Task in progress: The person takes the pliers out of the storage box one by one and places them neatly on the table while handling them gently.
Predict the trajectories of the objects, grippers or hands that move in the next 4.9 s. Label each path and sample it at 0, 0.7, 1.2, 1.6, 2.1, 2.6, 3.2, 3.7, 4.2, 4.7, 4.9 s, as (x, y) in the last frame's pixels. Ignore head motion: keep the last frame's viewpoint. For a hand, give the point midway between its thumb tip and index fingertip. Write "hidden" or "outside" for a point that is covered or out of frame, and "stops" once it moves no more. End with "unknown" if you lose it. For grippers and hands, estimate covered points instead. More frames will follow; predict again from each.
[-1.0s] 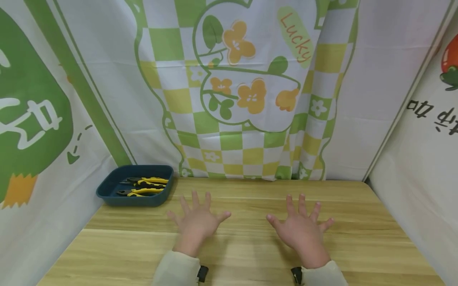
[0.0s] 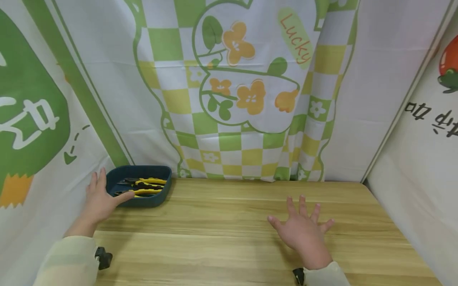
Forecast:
dark blue plastic storage box: (136, 187) (136, 187) (134, 186) (135, 185) (142, 188) (148, 191) (149, 191) (149, 192) (154, 195) (162, 198) (166, 201)
yellow and black combination pliers: (145, 183) (145, 183) (145, 182) (145, 182) (152, 184) (158, 187) (159, 188) (159, 189) (165, 190) (173, 194) (176, 196)
yellow and black combination pliers: (141, 192) (141, 192) (138, 192) (139, 192) (146, 194) (151, 198) (153, 199) (152, 200) (159, 203) (166, 207) (169, 209)
left hand: (115, 179) (98, 188) (101, 187) (104, 187) (112, 189) (118, 193) (117, 193) (120, 193) (124, 195) (132, 199) (134, 201)
right hand: (271, 205) (270, 206) (271, 206) (270, 207) (272, 209) (272, 210) (272, 211) (271, 212) (272, 213) (275, 213) (276, 213)

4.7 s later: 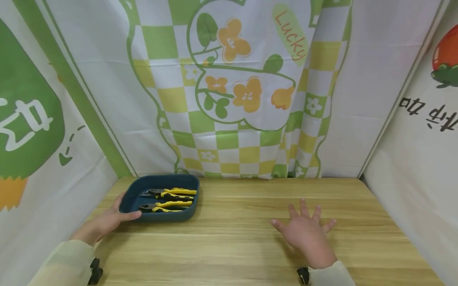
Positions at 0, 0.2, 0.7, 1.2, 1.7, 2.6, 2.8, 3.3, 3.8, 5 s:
dark blue plastic storage box: (160, 198) (163, 200) (164, 201) (166, 202) (173, 204) (187, 212) (190, 215) (201, 220) (213, 228) (235, 247)
yellow and black combination pliers: (170, 193) (174, 195) (175, 196) (177, 196) (182, 199) (195, 206) (200, 208) (211, 214) (221, 221) (240, 238)
yellow and black needle-nose pliers: hidden hidden hidden hidden hidden hidden hidden hidden (208, 221) (227, 238)
yellow and black combination pliers: (164, 207) (167, 209) (168, 209) (169, 210) (176, 213) (189, 222) (193, 225) (203, 231) (214, 240) (236, 262)
left hand: (129, 199) (131, 201) (132, 199) (135, 200) (140, 202) (153, 209) (157, 212) (167, 217) (176, 225) (195, 246)

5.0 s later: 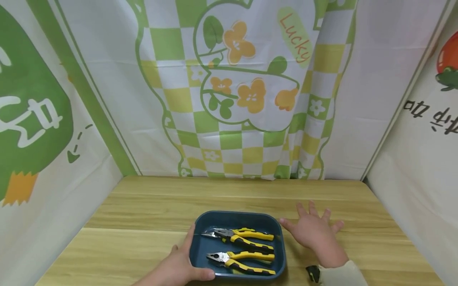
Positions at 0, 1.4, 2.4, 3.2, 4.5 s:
yellow and black combination pliers: (243, 237) (247, 238) (247, 238) (246, 238) (245, 246)
right hand: (281, 208) (272, 201) (249, 226) stops

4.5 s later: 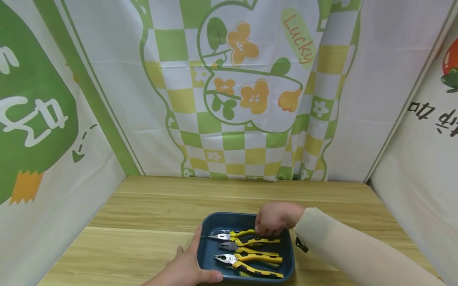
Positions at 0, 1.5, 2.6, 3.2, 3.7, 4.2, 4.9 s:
yellow and black combination pliers: (248, 247) (247, 247) (247, 233) (248, 225) (257, 214) (266, 206) (295, 199)
right hand: (251, 230) (255, 243) (255, 229) (256, 224) (260, 218) (268, 212) (295, 208)

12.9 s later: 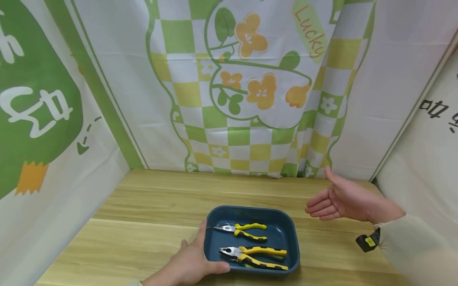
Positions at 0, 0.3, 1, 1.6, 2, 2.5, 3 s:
right hand: (307, 186) (281, 192) (256, 220) (250, 226) (245, 226) (242, 228) (242, 233)

